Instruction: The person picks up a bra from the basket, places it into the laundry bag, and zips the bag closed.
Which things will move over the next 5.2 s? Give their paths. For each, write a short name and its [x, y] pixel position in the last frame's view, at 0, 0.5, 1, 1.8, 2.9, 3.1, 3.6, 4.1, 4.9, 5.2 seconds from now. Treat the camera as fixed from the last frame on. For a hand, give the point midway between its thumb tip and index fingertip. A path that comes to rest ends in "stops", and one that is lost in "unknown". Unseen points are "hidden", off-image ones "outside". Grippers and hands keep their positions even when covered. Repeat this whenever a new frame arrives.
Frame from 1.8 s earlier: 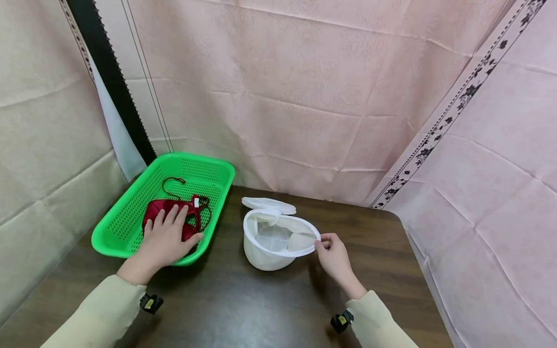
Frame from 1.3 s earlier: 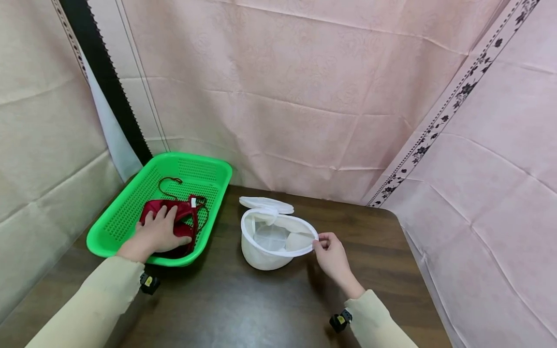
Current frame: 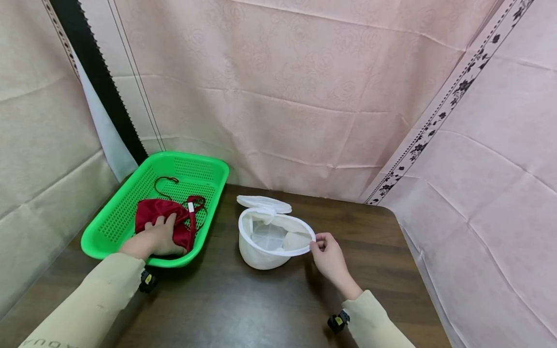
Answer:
red satin bra: [166, 215] [166, 213] [163, 213] [169, 203] [186, 166] [192, 156] [219, 130] [242, 131] [256, 181] [256, 187]
left hand: [179, 232] [176, 231] [168, 229] [159, 211] [180, 165] [185, 154] [214, 132] [239, 134] [250, 180] [251, 186]

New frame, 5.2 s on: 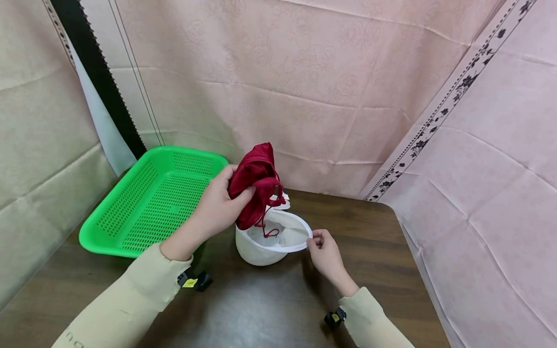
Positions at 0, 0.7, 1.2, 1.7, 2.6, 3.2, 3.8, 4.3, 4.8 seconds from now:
red satin bra: [256, 183] [262, 201] [265, 206] [275, 212] [281, 227] [273, 234] [270, 232] [274, 235] [278, 238]
left hand: [250, 181] [257, 199] [259, 205] [265, 213] [267, 238] [256, 242] [257, 232] [266, 234] [268, 234]
right hand: [307, 237] [307, 235] [306, 235] [305, 233] [306, 232] [307, 231] [306, 234] [303, 236] [296, 234]

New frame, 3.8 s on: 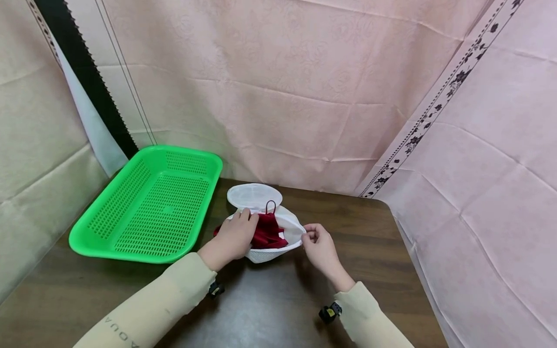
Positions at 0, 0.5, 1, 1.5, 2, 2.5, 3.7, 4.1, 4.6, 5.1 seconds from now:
left hand: [252, 232] [261, 233] [263, 234] [252, 222] [244, 216] [237, 220] [244, 217] [242, 213] [237, 217] [229, 217]
right hand: [301, 232] [298, 235] [292, 233] [296, 231] [303, 228] [305, 227] [300, 225] [301, 225] [298, 225] [306, 222]

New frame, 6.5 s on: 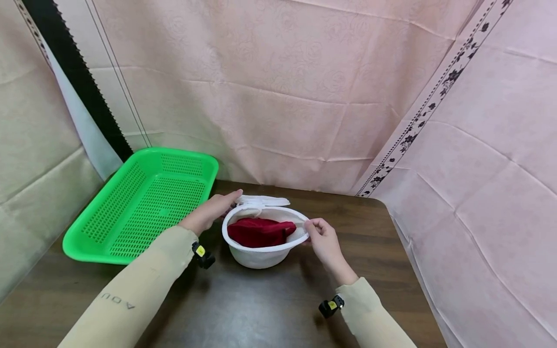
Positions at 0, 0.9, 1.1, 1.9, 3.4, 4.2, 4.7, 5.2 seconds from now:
white mesh laundry bag: [263, 236] [262, 235] [262, 235] [262, 233] [262, 233] [262, 239] [262, 244] [263, 249]
left hand: [238, 198] [237, 198] [237, 196] [239, 190] [241, 198] [240, 212] [237, 218] [234, 217]

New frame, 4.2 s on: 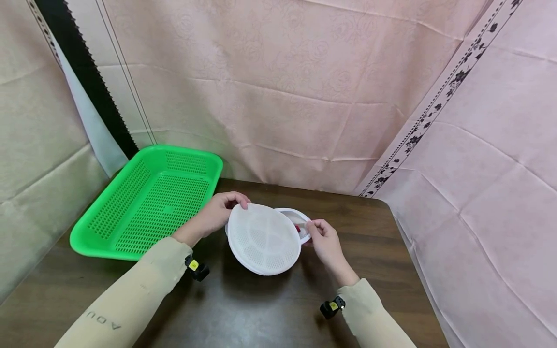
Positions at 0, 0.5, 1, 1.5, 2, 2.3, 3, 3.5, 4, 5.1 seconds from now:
white mesh laundry bag: [265, 238] [266, 243] [267, 247] [267, 249] [268, 252] [263, 250] [261, 242] [261, 241] [261, 241] [266, 245]
left hand: [244, 210] [241, 216] [239, 216] [238, 226] [243, 235] [242, 225] [241, 211] [242, 210] [243, 214] [247, 214]
right hand: [304, 224] [303, 225] [305, 225] [304, 223] [300, 227] [295, 228] [288, 231] [290, 228] [293, 224] [290, 215]

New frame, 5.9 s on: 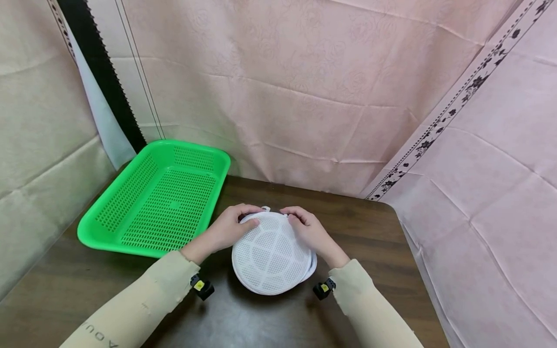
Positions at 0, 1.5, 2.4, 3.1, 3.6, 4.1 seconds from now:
left hand: [259, 218] [260, 218] [258, 218] [267, 214] [274, 222] [271, 220]

